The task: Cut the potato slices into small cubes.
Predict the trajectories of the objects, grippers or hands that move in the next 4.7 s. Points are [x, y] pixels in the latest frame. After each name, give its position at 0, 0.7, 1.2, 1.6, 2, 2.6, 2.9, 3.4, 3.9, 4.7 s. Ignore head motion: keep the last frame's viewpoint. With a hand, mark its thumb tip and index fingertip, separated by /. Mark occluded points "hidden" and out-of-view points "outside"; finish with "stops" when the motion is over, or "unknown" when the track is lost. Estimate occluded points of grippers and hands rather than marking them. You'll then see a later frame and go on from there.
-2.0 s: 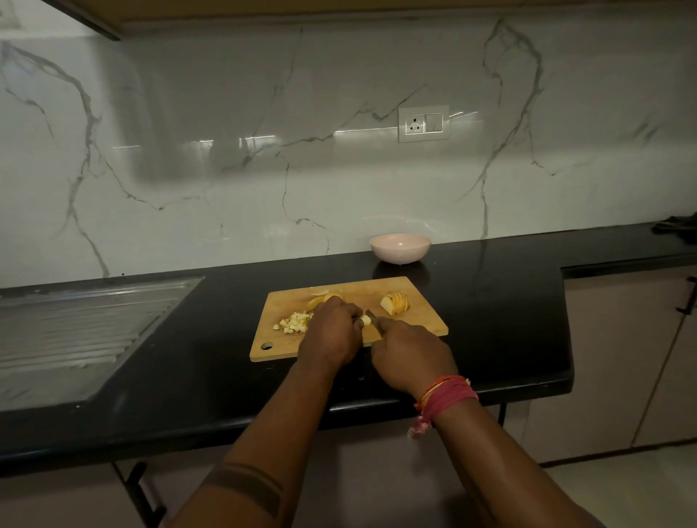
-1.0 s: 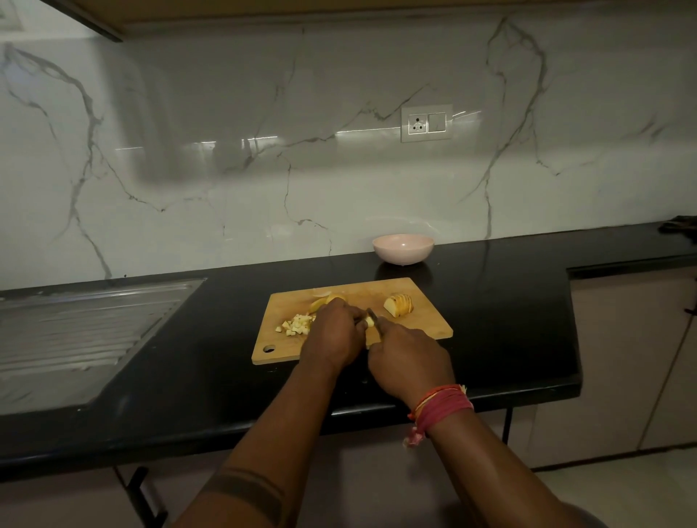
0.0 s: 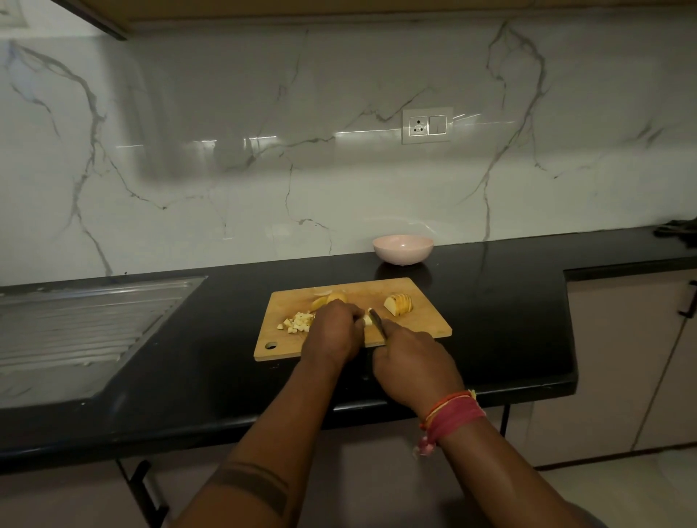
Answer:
small knife with yellow handle: [379, 323] [377, 331] [365, 319] [372, 330] [364, 322] [371, 329] [361, 325] [365, 332] [358, 325] [382, 319]
pale potato slice: [366, 320] [368, 320] [366, 316] [360, 318] [360, 316] [359, 317] [360, 316] [367, 323] [363, 318] [344, 326]
left hand: [358, 314]/[361, 305] [362, 316]/[363, 309] [354, 317]/[361, 311] [355, 316]/[359, 317] [353, 318]/[358, 312] [355, 316]/[354, 314] [351, 315]/[350, 311] [352, 315]/[348, 314] [347, 314]/[344, 314] [317, 303]/[324, 291]
right hand: [377, 342]/[375, 303] [377, 351]/[374, 328] [364, 332]/[358, 319] [374, 350]/[370, 326] [364, 337]/[358, 319] [373, 348]/[365, 320] [360, 339]/[353, 321] [368, 352]/[363, 326] [358, 339]/[352, 316] [381, 335]/[376, 302]

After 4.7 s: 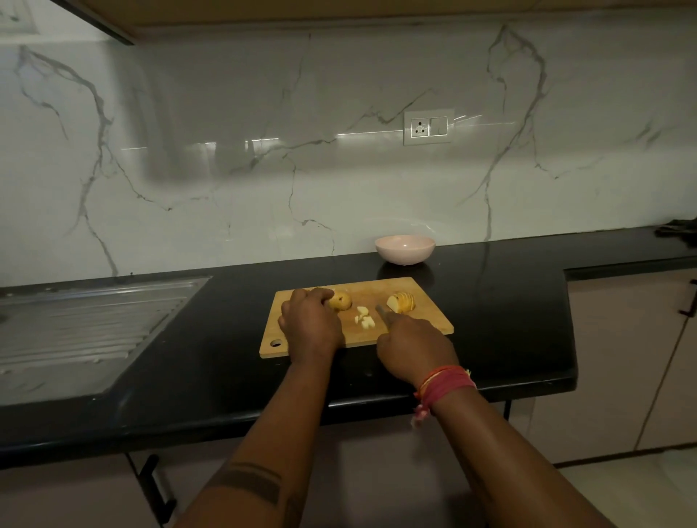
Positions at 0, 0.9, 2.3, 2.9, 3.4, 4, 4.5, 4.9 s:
small knife with yellow handle: [384, 317] [356, 308] [387, 304] [380, 319] [373, 314] [385, 329] [387, 324] [368, 312]
left hand: [321, 301]/[327, 289] [311, 292]/[317, 284] [371, 311]/[372, 311] [372, 316]/[371, 311] [371, 317]/[372, 309] [373, 316]/[371, 316] [370, 316]/[367, 311] [366, 316]/[370, 313]
right hand: [383, 332]/[379, 300] [360, 322]/[353, 289] [387, 311]/[391, 286] [381, 329]/[378, 304] [375, 326]/[371, 308] [391, 348]/[385, 323] [391, 336]/[383, 304] [370, 325]/[364, 315]

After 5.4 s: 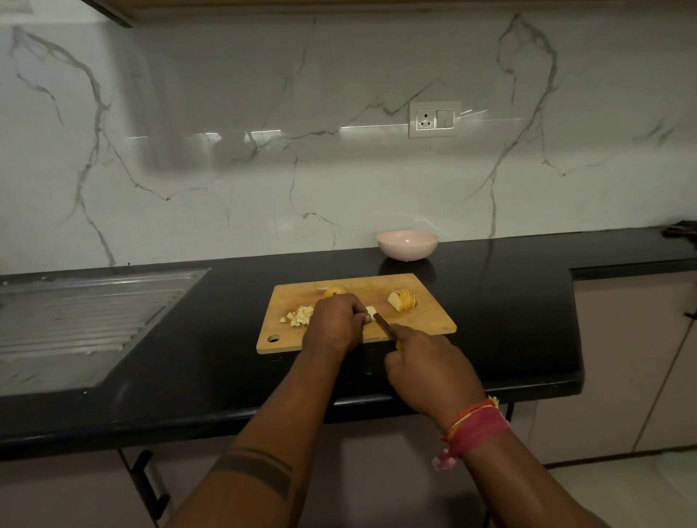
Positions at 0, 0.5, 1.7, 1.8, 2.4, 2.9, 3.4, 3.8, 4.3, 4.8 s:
small knife with yellow handle: [386, 327] [368, 312] [383, 315] [392, 315] [383, 317] [376, 313] [382, 325] [371, 313] [380, 326] [365, 312]
left hand: [367, 312]/[367, 311] [362, 313]/[365, 312] [366, 318]/[369, 291] [368, 315]/[363, 296] [370, 309]/[368, 304] [370, 309]/[370, 302] [368, 309]/[367, 307] stops
right hand: [393, 346]/[382, 312] [370, 325]/[362, 310] [389, 325]/[382, 307] [394, 326]/[385, 299] [385, 331]/[378, 302] [378, 329]/[374, 302] [385, 348]/[382, 317] [371, 329]/[367, 308] [385, 348]/[377, 316] [366, 327]/[361, 313]

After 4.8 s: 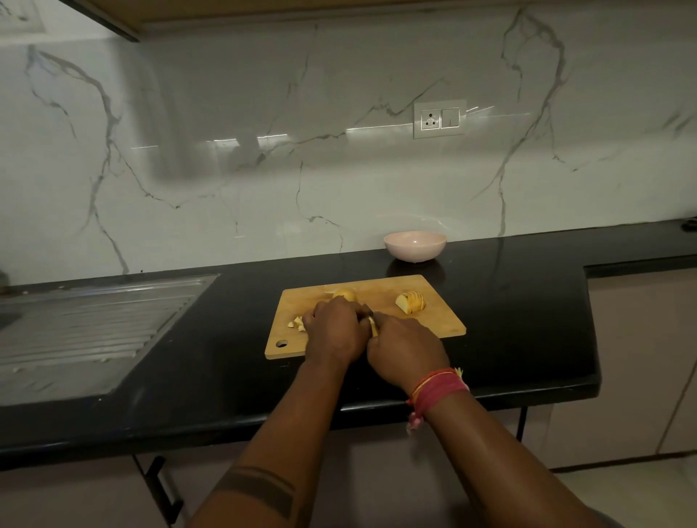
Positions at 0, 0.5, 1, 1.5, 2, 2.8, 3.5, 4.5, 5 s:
small knife with yellow handle: [372, 316] [383, 329] [371, 323] [375, 325] [369, 326] [350, 326] [378, 303] [384, 301] [384, 301]
pale potato slice: [371, 321] [376, 317] [376, 316] [374, 318] [376, 319] [341, 322] hidden hidden hidden
left hand: [366, 313]/[370, 308] [367, 314]/[368, 312] [362, 314]/[363, 311] [358, 316]/[359, 308] [360, 315]/[359, 314] [313, 304]/[324, 293] [358, 300]/[344, 285] [353, 281]/[353, 284] [345, 289]/[357, 281]
right hand: [374, 331]/[368, 317] [387, 350]/[383, 318] [368, 336]/[365, 318] [378, 345]/[374, 308] [371, 346]/[367, 330] [340, 337]/[345, 329] [379, 314]/[374, 288] [386, 309]/[383, 286] [384, 310]/[382, 287]

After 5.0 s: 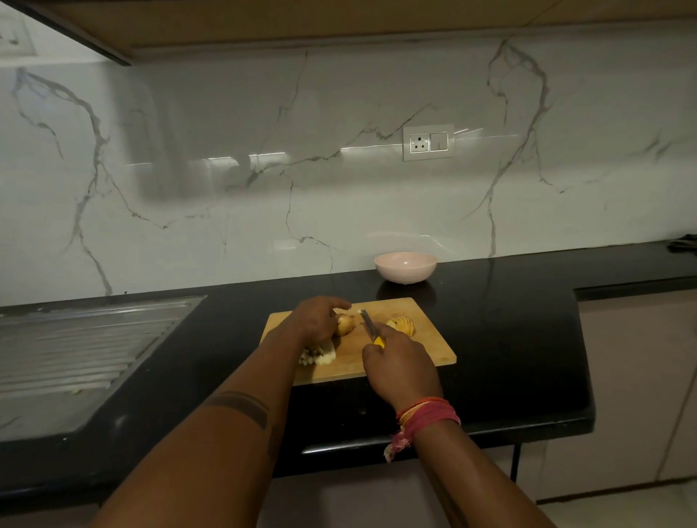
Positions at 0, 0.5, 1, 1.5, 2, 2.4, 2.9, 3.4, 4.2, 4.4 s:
small knife with yellow handle: [371, 329] [371, 330] [371, 330] [369, 330] [368, 331] [368, 330] [376, 329] [374, 342] [367, 343] [363, 344]
pale potato slice: hidden hidden hidden [332, 313] [338, 301] [348, 290] [358, 329] [360, 346] stops
left hand: [333, 314]/[346, 306] [328, 309]/[336, 304] [328, 318]/[342, 311] [322, 315]/[341, 304] [329, 306]/[341, 303] [346, 297]/[355, 284] [353, 332]/[360, 320] [363, 345]/[362, 341] [362, 343]/[362, 333] [362, 342]/[365, 333]
right hand: [371, 338]/[370, 313] [371, 340]/[372, 315] [371, 340]/[370, 315] [370, 340]/[369, 317] [369, 341]/[369, 318] [368, 337]/[370, 318] [379, 339]/[380, 316] [376, 353]/[371, 323] [368, 356]/[365, 330] [365, 360]/[363, 328]

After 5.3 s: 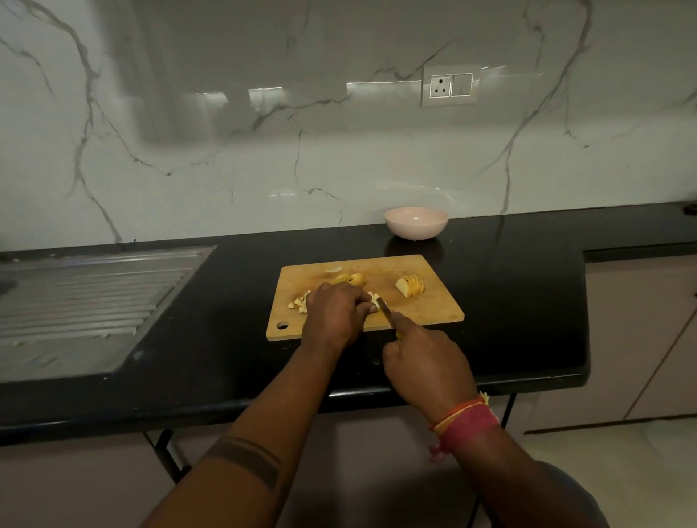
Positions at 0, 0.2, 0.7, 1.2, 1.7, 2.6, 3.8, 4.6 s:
small knife with yellow handle: [387, 314] [381, 308] [381, 309] [382, 310] [379, 311] [372, 309] [404, 301] [389, 309]
left hand: [373, 300]/[372, 297] [372, 301]/[371, 298] [372, 301]/[373, 298] [370, 302]/[370, 300] [373, 305]/[374, 303] [366, 303]/[367, 303] [388, 310]/[372, 284] [372, 303]/[365, 287]
right hand: [392, 334]/[390, 299] [383, 327]/[382, 290] [381, 329]/[381, 293] [388, 332]/[383, 293] [381, 332]/[380, 297] [375, 333]/[374, 300] [406, 313]/[401, 285] [392, 323]/[385, 295]

